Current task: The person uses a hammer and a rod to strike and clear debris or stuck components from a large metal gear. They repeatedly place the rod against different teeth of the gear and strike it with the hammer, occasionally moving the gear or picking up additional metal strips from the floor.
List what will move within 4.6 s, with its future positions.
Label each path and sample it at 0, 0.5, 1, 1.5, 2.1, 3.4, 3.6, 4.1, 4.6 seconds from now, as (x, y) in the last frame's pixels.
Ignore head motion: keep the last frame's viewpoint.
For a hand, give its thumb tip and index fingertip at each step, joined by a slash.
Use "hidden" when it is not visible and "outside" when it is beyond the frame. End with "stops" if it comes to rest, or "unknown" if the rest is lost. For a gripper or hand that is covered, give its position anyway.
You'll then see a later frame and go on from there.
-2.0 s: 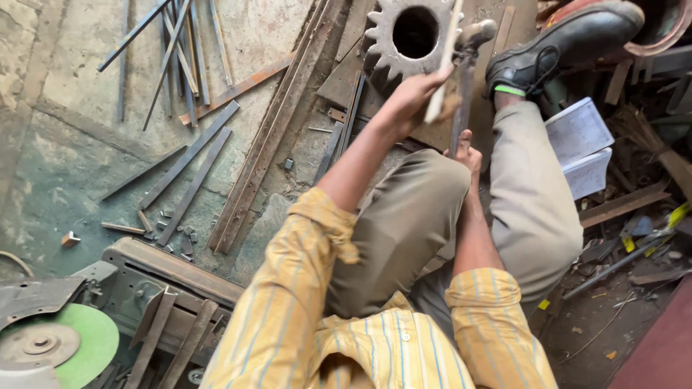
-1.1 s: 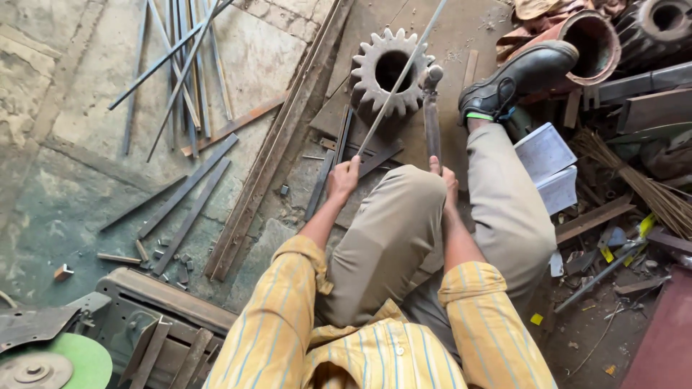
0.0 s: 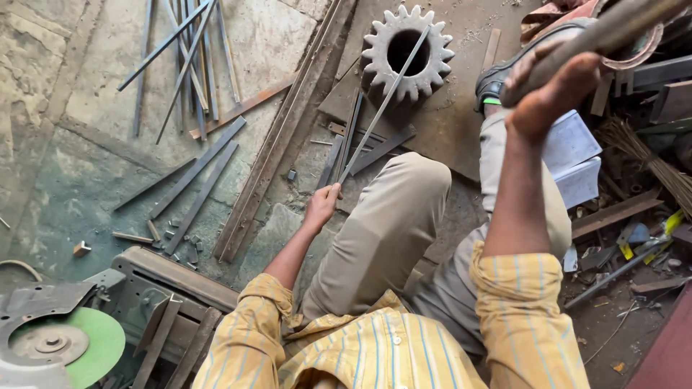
hammer: (616, 27) (453, 93) (450, 119) (449, 131) (506, 55) (433, 91) (440, 93) (430, 95) (430, 102)
thin metal rod: (383, 108) (402, 78) (454, 23) (473, 25) (408, 94) hidden hidden hidden hidden
grey flat metal strip: (198, 168) (198, 168) (198, 168) (198, 168) (198, 168) (198, 168) (198, 168) (191, 145) (221, 115)
grey flat metal strip: (201, 198) (201, 198) (201, 198) (201, 198) (201, 198) (201, 198) (201, 198) (201, 198) (206, 169)
left hand: (337, 184)/(339, 198) (363, 155)/(362, 163) (452, 50)/(482, 52) (467, 28)/(495, 48) (361, 167)/(364, 187) (202, 148)/(175, 143) (220, 177)/(195, 151) (217, 173)/(210, 159) (236, 129)/(232, 113)
right hand: (574, 68)/(534, 64) (444, 139)/(457, 150) (435, 145)/(444, 158) (436, 143)/(439, 154) (481, 118)/(473, 126) (426, 152)/(428, 156) (429, 152)/(431, 156) (419, 155)/(421, 159) (420, 159)/(421, 164)

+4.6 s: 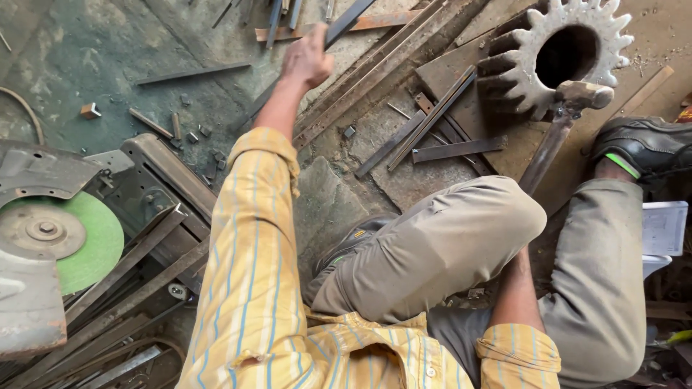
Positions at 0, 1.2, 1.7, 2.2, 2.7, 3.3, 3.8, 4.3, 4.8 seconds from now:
hammer: (552, 143) (541, 153) (537, 148) (542, 149) (548, 146) (551, 141) (569, 160) (627, 168) outside
rusty flat metal strip: (341, 26) (341, 26) (381, 36) outside (358, 98) (367, 82) (506, 100) (546, 120) (548, 118)
grey flat metal strip: (319, 45) (352, 23) (348, 39) (278, 4) (390, 94) (413, 111) stops
grey flat metal strip: (270, 99) (317, 52) (308, 54) outside (394, 111) (384, 137) stops
left hand: (318, 59)/(320, 37) (351, 20)/(350, 12) (344, 41)/(351, 30) outside (321, 126)/(341, 119) (357, 140)/(343, 130) (450, 133)/(448, 131) (484, 142)/(466, 157) (482, 143)/(462, 162)
right hand: (500, 196)/(499, 201) (501, 209)/(501, 218) (496, 204)/(500, 213) (499, 202)/(501, 211) (507, 197)/(506, 204) (505, 197)/(506, 203) (516, 209)/(517, 215) outside (662, 212)/(616, 209)

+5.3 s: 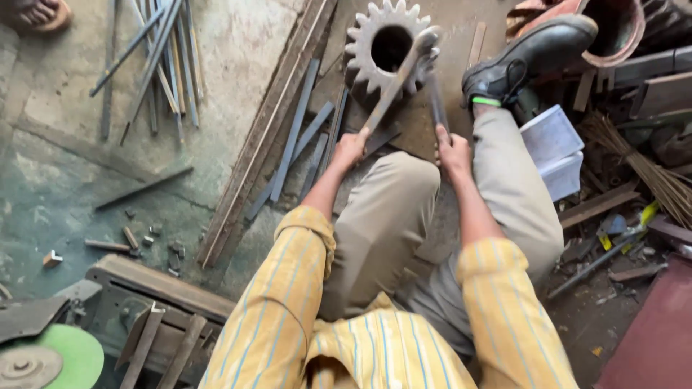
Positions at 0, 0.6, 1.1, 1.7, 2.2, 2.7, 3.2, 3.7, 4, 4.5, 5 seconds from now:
hammer: (435, 92) (459, 77) (424, 121) (484, 78) (478, 72) (429, 110) (428, 129) (428, 118) (483, 89) (548, 95) (637, 91)
rusty flat metal strip: (394, 86) (390, 109) (402, 73) (400, 89) (389, 102) (409, 58) (440, 26) (423, 43) (413, 77) (412, 90) (401, 98)
left hand: (368, 135)/(363, 153) (363, 148)/(359, 171) (376, 129)/(374, 112) (371, 151)/(377, 121) (358, 169)/(365, 139) (392, 114)/(391, 109) (439, 45)/(455, 54) (421, 55)/(429, 70) (385, 123)/(381, 140) (388, 125)/(384, 139) (376, 137)/(372, 154)
right hand: (449, 122)/(445, 137) (466, 122)/(456, 138) (426, 155)/(424, 181) (462, 134)/(455, 141) (455, 124)/(450, 136) (430, 148)/(430, 175) (429, 149)/(424, 177) (432, 152)/(422, 178) (479, 140)/(453, 155) (494, 130)/(474, 129) (556, 136)/(523, 114)

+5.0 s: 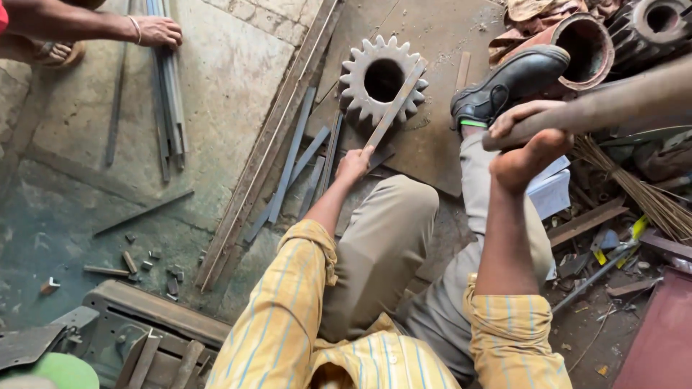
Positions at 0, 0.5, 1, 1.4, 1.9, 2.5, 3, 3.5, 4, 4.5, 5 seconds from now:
hammer: (616, 103) (547, 71) (445, 106) (560, 75) (430, 125) (429, 126) (432, 116) (433, 159) (441, 108) (477, 95) (423, 125)
rusty flat metal strip: (395, 108) (393, 109) (392, 114) (389, 122) (392, 98) (384, 87) (415, 90) (429, 68) (389, 86) (406, 79) (394, 93)
left hand: (372, 147)/(368, 163) (370, 149)/(366, 162) (367, 156)/(363, 171) (362, 161)/(358, 181) (367, 142)/(364, 159) (365, 127)/(365, 143) (406, 123)/(425, 121) (423, 83)/(440, 95) (371, 125)/(385, 151) (388, 130)/(389, 149) (368, 150)/(370, 166)
right hand: (542, 147)/(511, 125) (528, 116)/(501, 125) (444, 150)/(441, 168) (493, 131)/(473, 137) (428, 163)/(427, 182) (427, 166)/(426, 188) (428, 163)/(423, 184) (428, 162)/(416, 177) (444, 152)/(435, 173) (455, 141)/(447, 150) (420, 166)/(436, 179)

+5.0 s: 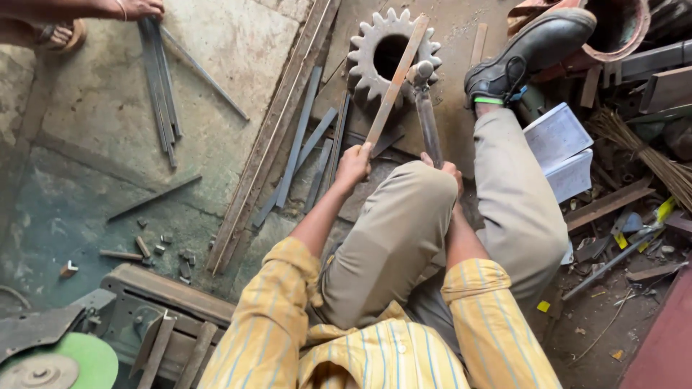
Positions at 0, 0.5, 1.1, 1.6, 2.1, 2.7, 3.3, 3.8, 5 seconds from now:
hammer: (426, 117) hidden hidden (428, 136) (488, 100) (561, 68) (447, 113) (431, 115) (432, 127)
rusty flat metal strip: (396, 84) (426, 68) (427, 55) (420, 59) (408, 69) (400, 107) (404, 92) (414, 56) (401, 103)
left hand: (370, 143)/(372, 159) (422, 100)/(443, 107) (431, 79)/(445, 92) (417, 84)/(432, 95) (394, 117)/(396, 136) (372, 168)/(370, 188) (373, 133)/(370, 150) (403, 62)/(402, 79) (387, 130)/(402, 134)
right hand: (423, 160)/(440, 172) (415, 163)/(422, 176) (419, 162)/(422, 180) (428, 156)/(426, 179) (468, 152)/(455, 154) (513, 130)/(488, 130) (442, 151)/(439, 176) (434, 150)/(431, 176) (418, 159)/(417, 182)

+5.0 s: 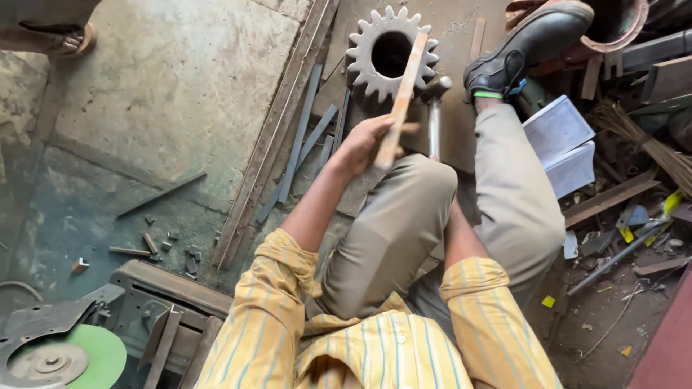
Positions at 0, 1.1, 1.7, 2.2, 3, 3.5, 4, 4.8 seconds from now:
hammer: (435, 124) (498, 75) (490, 67) (436, 118) (422, 162) (548, 157) (497, 110) (451, 149)
rusty flat metal strip: (402, 97) (401, 78) (396, 109) (387, 114) (227, 82) stops
left hand: (390, 124)/(404, 128) (378, 128)/(379, 142) (369, 154)/(369, 169) (360, 158)/(359, 172) (199, 118)/(192, 117) (264, 131)/(248, 127) (307, 116)/(291, 108) (288, 178)/(279, 167)
right hand: (421, 156)/(420, 179) (479, 138)/(464, 141) (470, 135)/(461, 143) (429, 166)/(431, 167) (412, 168)/(416, 169) (544, 129)/(533, 143) (500, 161)/(502, 156) (452, 172)/(466, 160)

